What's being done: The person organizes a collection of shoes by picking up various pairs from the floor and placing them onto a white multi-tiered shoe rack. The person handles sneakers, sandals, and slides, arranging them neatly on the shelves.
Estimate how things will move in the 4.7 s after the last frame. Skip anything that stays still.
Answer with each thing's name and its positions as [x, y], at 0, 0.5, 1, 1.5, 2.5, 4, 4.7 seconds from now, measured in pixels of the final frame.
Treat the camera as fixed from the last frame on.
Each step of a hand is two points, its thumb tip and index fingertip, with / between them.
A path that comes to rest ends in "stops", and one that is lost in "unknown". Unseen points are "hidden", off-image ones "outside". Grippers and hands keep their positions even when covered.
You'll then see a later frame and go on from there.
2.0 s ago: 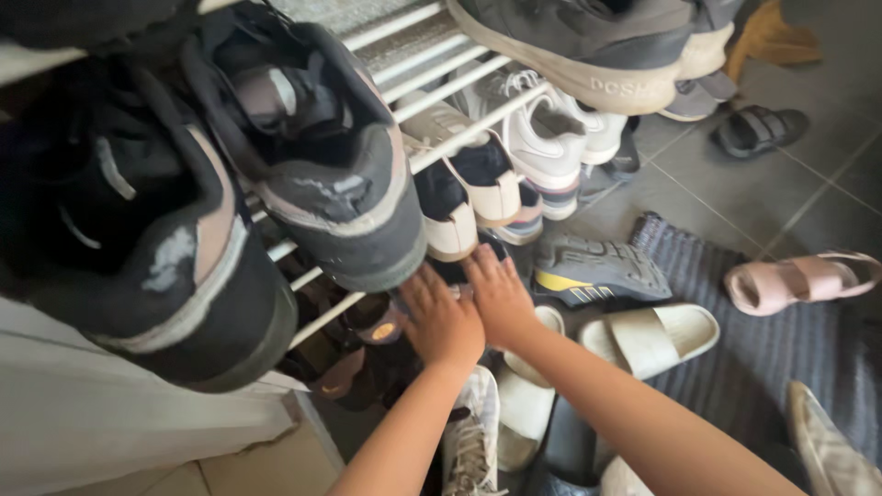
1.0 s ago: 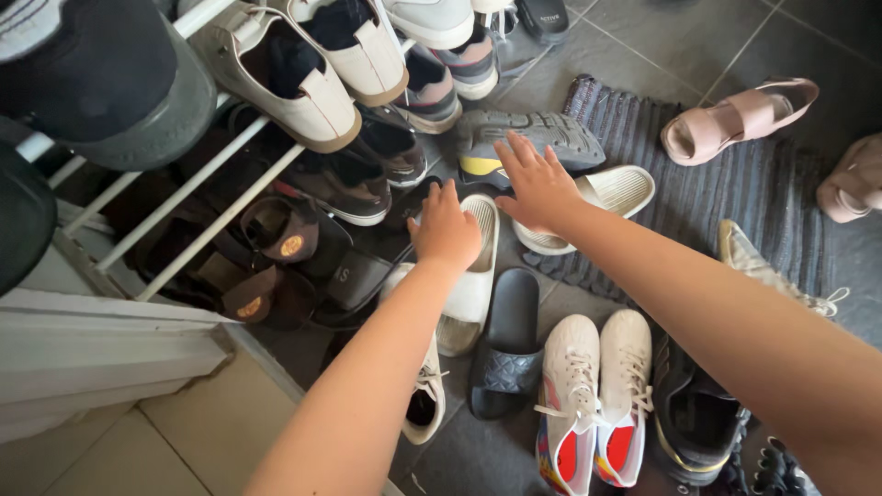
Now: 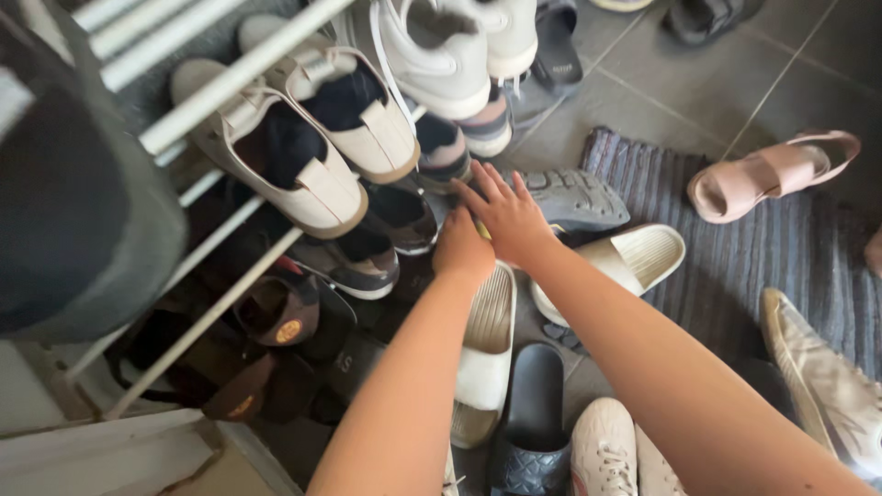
black sneaker with yellow heel: [562, 203] [580, 206] [666, 202] [767, 269] [874, 230] hidden hidden
black sneaker with yellow heel: outside outside outside outside [713, 271] hidden hidden
left hand: [486, 237]/[469, 212] [499, 237]/[492, 223] [603, 248]/[607, 221] [806, 470]/[780, 434] [785, 364]/[784, 314] unknown
right hand: [472, 228]/[455, 177] [503, 236]/[475, 186] [635, 277]/[626, 224] [759, 360]/[809, 315] [826, 335]/outside unknown

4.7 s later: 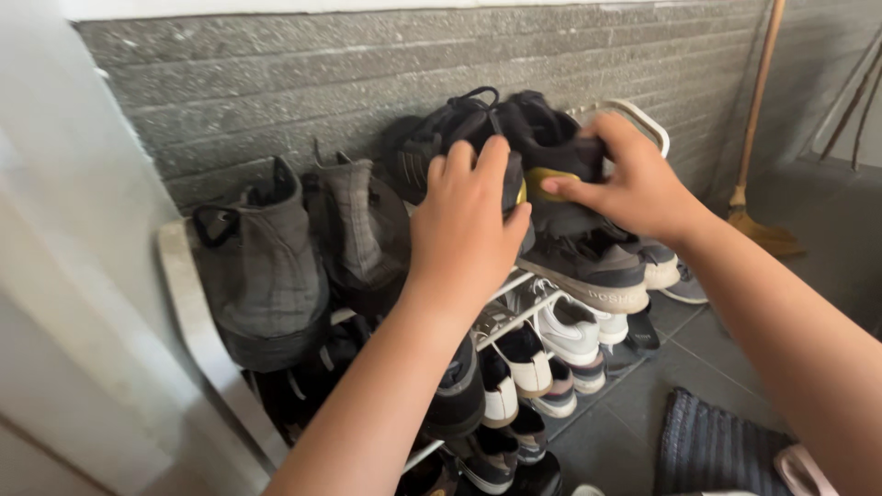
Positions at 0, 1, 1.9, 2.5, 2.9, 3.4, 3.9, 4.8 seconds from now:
black sneaker with yellow heel: [551, 152] [590, 180] stops
black sneaker with yellow heel: [455, 154] [508, 200] stops
white soccer shoe with red heel: outside outside outside outside outside outside [683, 416] [530, 321]
white soccer shoe with red heel: outside outside outside outside outside outside [730, 407] [571, 298]
left hand: [528, 212]/[512, 157] [677, 359]/[671, 328] outside outside outside outside outside/[755, 487] [598, 397]/[582, 334]
right hand: [552, 191]/[582, 151] [685, 350]/[679, 293] outside outside outside outside outside [608, 388]/[616, 357]

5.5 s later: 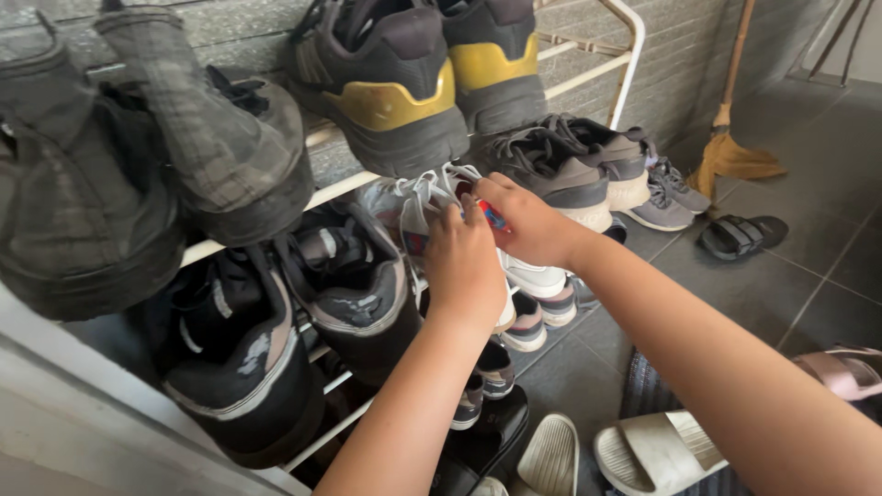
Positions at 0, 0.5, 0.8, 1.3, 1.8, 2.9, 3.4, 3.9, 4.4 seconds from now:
white soccer shoe with red heel: [411, 220] [438, 239] stops
white soccer shoe with red heel: [475, 204] [509, 230] stops
black double-strap slide: [489, 441] [489, 441] [495, 439] [504, 436] [513, 434] [682, 373] stops
worn beige lace-up sneaker: outside outside outside outside outside outside outside outside [727, 450]
left hand: [481, 246]/[465, 193] [534, 241]/[521, 184] [599, 301]/[589, 244] [569, 403]/[549, 351] outside/[494, 482] [604, 440]/[602, 418] outside [558, 492]/[556, 453] [733, 464]/[721, 423]
right hand: [482, 230]/[471, 198] [516, 253]/[519, 183] [592, 309]/[590, 247] [566, 402]/[555, 352] [533, 470]/[511, 456] [632, 440]/[616, 412] outside outside/[565, 473] [766, 464]/[737, 428]

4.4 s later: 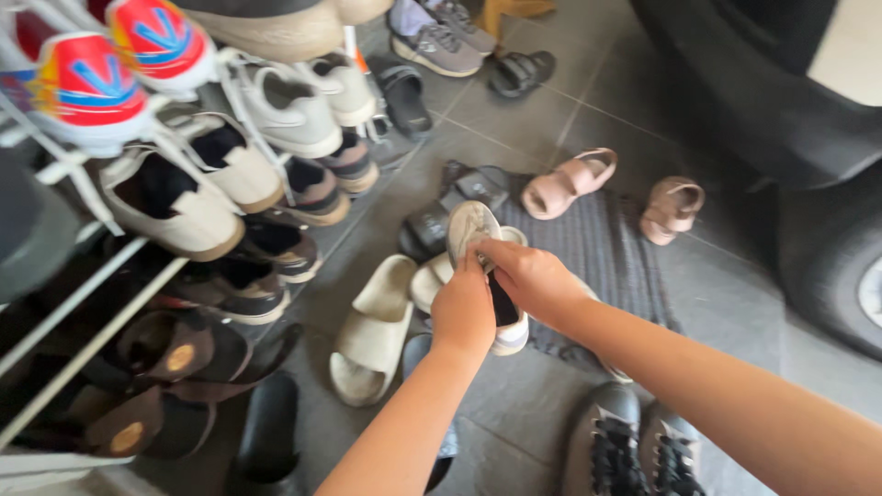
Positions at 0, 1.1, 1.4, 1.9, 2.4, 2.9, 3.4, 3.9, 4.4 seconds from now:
worn beige lace-up sneaker: [488, 273] [530, 338] [531, 340] [529, 338] [526, 337] [356, 312] [165, 449] [285, 391] [327, 320]
worn beige lace-up sneaker: [595, 324] [575, 316] [577, 315] [574, 313] [562, 302] [397, 268] [198, 379] [322, 346] [376, 278]
left hand: [480, 281]/[474, 249] [537, 342]/[531, 334] [532, 368]/[527, 332] [532, 356]/[526, 325] [517, 341]/[507, 312] [379, 310]/[353, 291] [209, 445]/[170, 387] [333, 401]/[308, 365] [363, 350]/[337, 306]
right hand: [498, 271]/[477, 248] [579, 363]/[577, 360] [575, 365]/[570, 358] [589, 363]/[584, 344] [567, 351]/[556, 320] [432, 336]/[414, 304] [293, 447]/[265, 411] [384, 413]/[358, 390] [425, 351]/[404, 318]

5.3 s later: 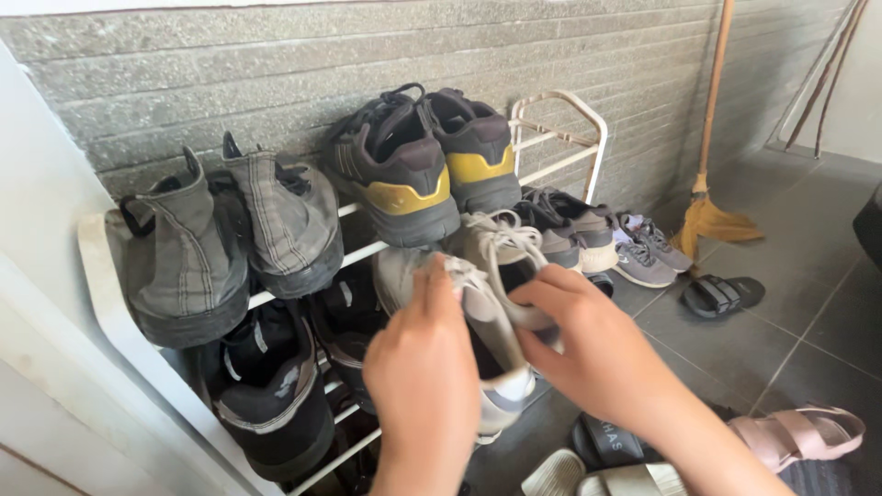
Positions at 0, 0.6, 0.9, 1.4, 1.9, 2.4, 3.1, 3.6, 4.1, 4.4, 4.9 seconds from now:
worn beige lace-up sneaker: [455, 324] [442, 295] [497, 281] [556, 214] [556, 207] [552, 206] [547, 205] [552, 206] [589, 230] [633, 188] [513, 116]
worn beige lace-up sneaker: [507, 262] [495, 247] [551, 227] [605, 186] [595, 175] [592, 175] [578, 178] [584, 182] [668, 192] [739, 192] [576, 110]
left hand: [453, 297]/[435, 256] [515, 356]/[465, 302] [558, 344]/[521, 320] [612, 240]/[558, 223] [601, 243]/[554, 212] [592, 224]/[538, 198] [587, 233]/[535, 215] [588, 233]/[538, 215] [644, 274]/[574, 240] [711, 260]/[634, 220] [570, 160]/[534, 131]
right hand: [521, 336]/[513, 301] [501, 308]/[495, 277] [562, 299]/[554, 265] [630, 222]/[621, 195] [614, 205]/[609, 179] [608, 201]/[623, 156] [590, 209]/[599, 167] [597, 211]/[607, 174] [687, 228]/[711, 184] [733, 245]/[791, 193] [571, 145]/[600, 111]

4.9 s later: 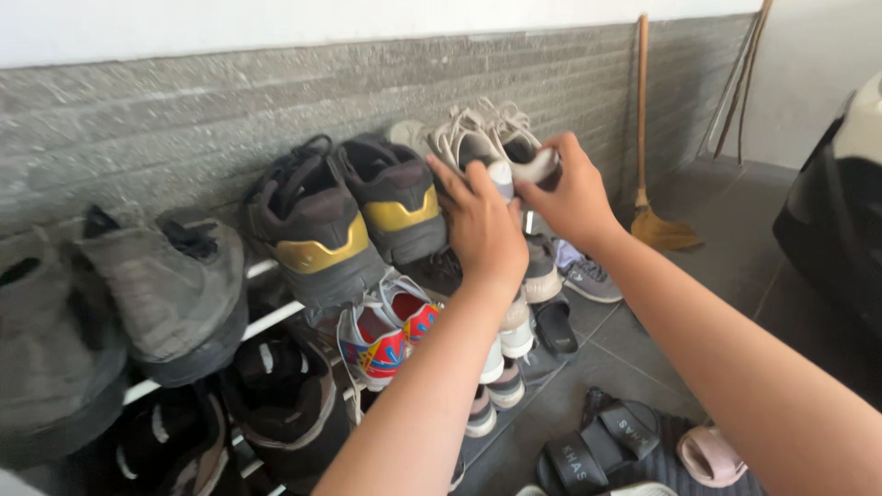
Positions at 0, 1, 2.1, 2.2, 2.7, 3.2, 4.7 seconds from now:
worn beige lace-up sneaker: [455, 158] [500, 170] stops
worn beige lace-up sneaker: [521, 149] [547, 162] stops
left hand: [520, 202]/[479, 174] [553, 224]/[512, 178] outside outside outside outside outside
right hand: [519, 185]/[546, 149] [552, 214]/[578, 183] outside outside outside outside outside

